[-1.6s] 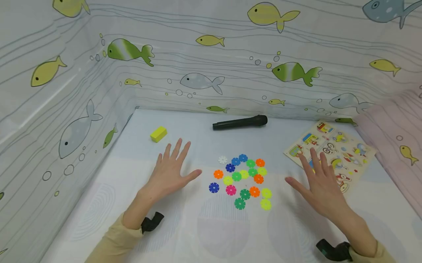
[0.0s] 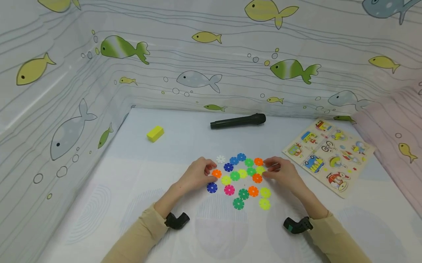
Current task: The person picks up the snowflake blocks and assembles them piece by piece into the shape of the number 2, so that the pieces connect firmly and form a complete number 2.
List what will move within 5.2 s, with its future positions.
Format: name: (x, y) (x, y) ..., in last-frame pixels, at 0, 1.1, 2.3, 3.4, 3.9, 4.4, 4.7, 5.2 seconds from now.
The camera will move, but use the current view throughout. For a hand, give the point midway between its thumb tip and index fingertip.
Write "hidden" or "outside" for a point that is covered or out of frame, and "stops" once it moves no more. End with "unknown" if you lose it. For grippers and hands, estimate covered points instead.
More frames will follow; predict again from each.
orange snowflake block: (216, 174) (217, 174) (223, 161) stops
yellow snowflake block: (261, 170) (261, 169) (241, 157) (234, 160) (233, 163) (234, 159) (235, 160) (232, 162)
left hand: (213, 175) (213, 175) (218, 161) (219, 158) (220, 160) stops
right hand: (261, 168) (260, 170) (240, 158) (233, 165) stops

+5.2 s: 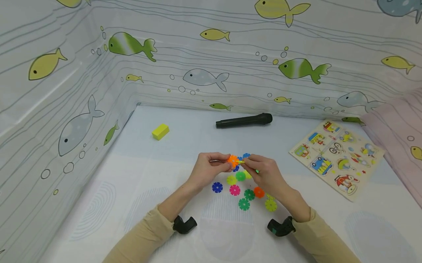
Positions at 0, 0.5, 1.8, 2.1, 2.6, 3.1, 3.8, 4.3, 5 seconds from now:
orange snowflake block: hidden hidden (263, 180) (262, 179) (262, 179) (263, 177) (256, 161) (250, 155) (248, 156)
right hand: (238, 167) (238, 168) (259, 174) (259, 178) (260, 180) (259, 178) (251, 161) (246, 156) (244, 157)

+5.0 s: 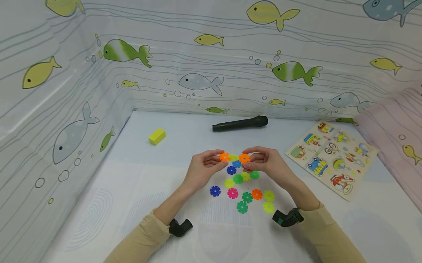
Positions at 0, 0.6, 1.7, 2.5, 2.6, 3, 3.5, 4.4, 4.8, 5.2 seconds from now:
orange snowflake block: (225, 157) (225, 158) (225, 158) (225, 157) (225, 157) (225, 157) (225, 158) (225, 161) (224, 169) (227, 175)
yellow snowflake block: (234, 158) (234, 158) (234, 158) (233, 157) (233, 157) (233, 158) (233, 157) (232, 159) (230, 165) (230, 168)
orange snowflake block: (244, 159) (243, 159) (242, 159) (242, 158) (242, 158) (241, 159) (240, 156) (239, 156) (236, 161) (235, 162)

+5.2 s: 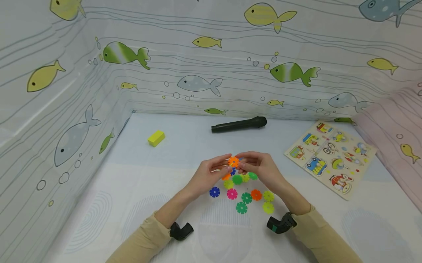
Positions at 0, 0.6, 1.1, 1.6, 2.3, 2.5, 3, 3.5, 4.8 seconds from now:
green snowflake block: (253, 176) (253, 176) (253, 176) (254, 174) (254, 174) (255, 174) (247, 159) (241, 160) (240, 163)
right hand: (234, 161) (256, 163) (253, 174) (251, 176) (251, 176) (251, 175) (242, 160) (239, 162) (236, 167)

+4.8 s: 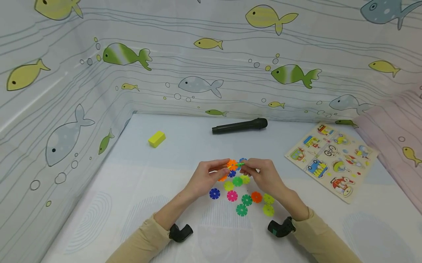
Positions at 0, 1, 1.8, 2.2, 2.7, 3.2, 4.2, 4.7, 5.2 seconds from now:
right hand: (237, 169) (235, 166) (238, 163) (237, 165) (235, 169) (245, 161) (258, 164) stops

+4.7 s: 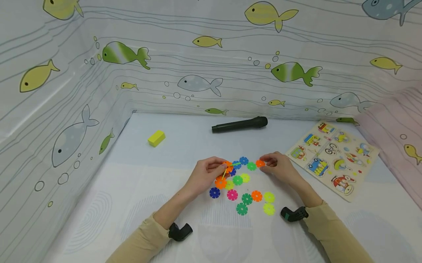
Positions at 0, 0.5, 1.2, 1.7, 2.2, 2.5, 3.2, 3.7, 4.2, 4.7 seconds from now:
orange snowflake block: (260, 164) (260, 164) (261, 163) (251, 154) (245, 159) stops
right hand: (257, 164) (258, 164) (257, 164) (246, 155) (240, 158) (240, 159) stops

